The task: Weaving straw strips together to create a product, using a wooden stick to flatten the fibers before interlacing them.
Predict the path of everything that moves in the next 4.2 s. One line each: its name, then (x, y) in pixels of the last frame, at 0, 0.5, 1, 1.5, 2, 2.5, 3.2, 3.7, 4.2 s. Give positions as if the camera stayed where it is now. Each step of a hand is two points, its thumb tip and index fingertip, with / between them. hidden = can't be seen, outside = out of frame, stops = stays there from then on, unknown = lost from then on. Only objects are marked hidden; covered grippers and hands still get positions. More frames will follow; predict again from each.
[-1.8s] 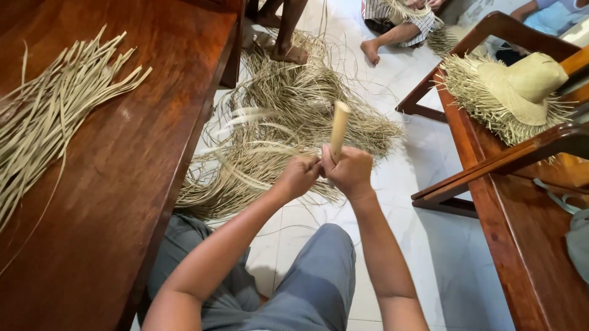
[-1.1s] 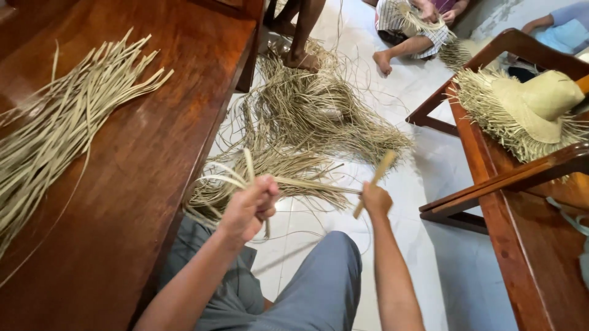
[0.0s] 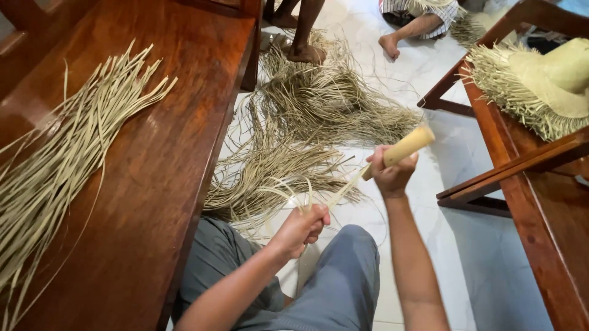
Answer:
flat wooden stick: (398, 152) (453, 151) (332, 167) (368, 137) (478, 159) (445, 164) (399, 170) (454, 196) (361, 165)
small bunch of straw strips: (322, 208) (300, 224) (307, 188) (320, 200) (296, 254) (314, 226) (302, 232) (269, 193) (330, 172)
left hand: (325, 208)/(329, 221) (303, 229)/(302, 241) (324, 203)/(321, 208) (327, 203)/(327, 210) (292, 259)/(288, 271) (304, 223)/(308, 229) (305, 229)/(311, 246) (265, 201)/(269, 202) (348, 189)/(338, 199)
right hand: (377, 148)/(377, 155) (435, 154)/(447, 162) (321, 181)/(342, 194) (363, 143)/(373, 161) (477, 142)/(488, 153) (340, 203)/(339, 189) (381, 169)/(385, 182) (433, 197)/(429, 203) (341, 175)/(351, 195)

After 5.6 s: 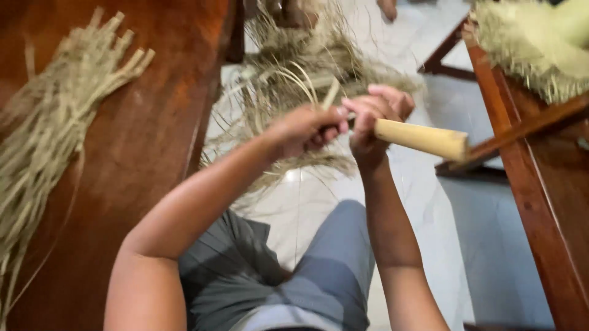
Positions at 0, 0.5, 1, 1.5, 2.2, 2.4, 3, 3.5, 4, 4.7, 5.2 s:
flat wooden stick: (405, 135) (416, 117) (519, 186) (347, 139) (432, 175) (453, 174) (327, 162) (323, 158) (353, 131) (406, 140) (370, 158)
small bunch of straw strips: (331, 103) (316, 144) (204, 112) (311, 145) (288, 212) (288, 207) (306, 181) (307, 176) (309, 172) (267, 136) (329, 167)
left hand: (342, 110)/(343, 127) (319, 151)/(309, 162) (215, 129)/(205, 138) (327, 162)/(310, 178) (284, 213)/(281, 225) (286, 206)/(283, 219) (307, 191)/(305, 188) (308, 182)/(304, 185) (296, 176)/(302, 196) (237, 118)/(243, 115) (326, 170)/(328, 177)
right hand: (361, 109)/(358, 96) (394, 117)/(400, 122) (497, 180)/(498, 178) (325, 146)/(337, 166) (424, 179)/(423, 192) (442, 173)/(444, 185) (311, 170)/(306, 165) (309, 165)/(324, 180) (332, 138)/(339, 156) (392, 140)/(398, 136) (341, 149)/(341, 157)

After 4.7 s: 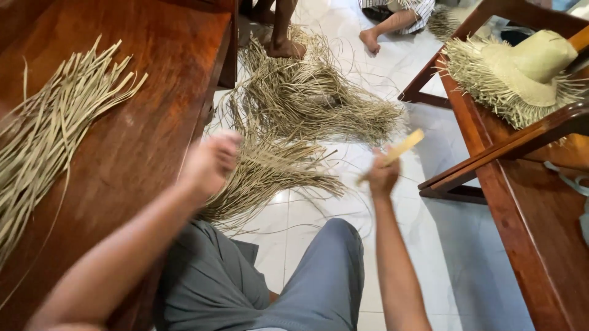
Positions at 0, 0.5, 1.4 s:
flat wooden stick: (391, 155) (356, 173) (347, 158)
small bunch of straw strips: (258, 156) (317, 184) (279, 168)
left hand: (228, 141)/(233, 138) (314, 187)/(317, 194) (261, 183)/(269, 183)
right hand: (378, 156)/(384, 152) (328, 166)/(329, 174) (337, 171)/(332, 152)

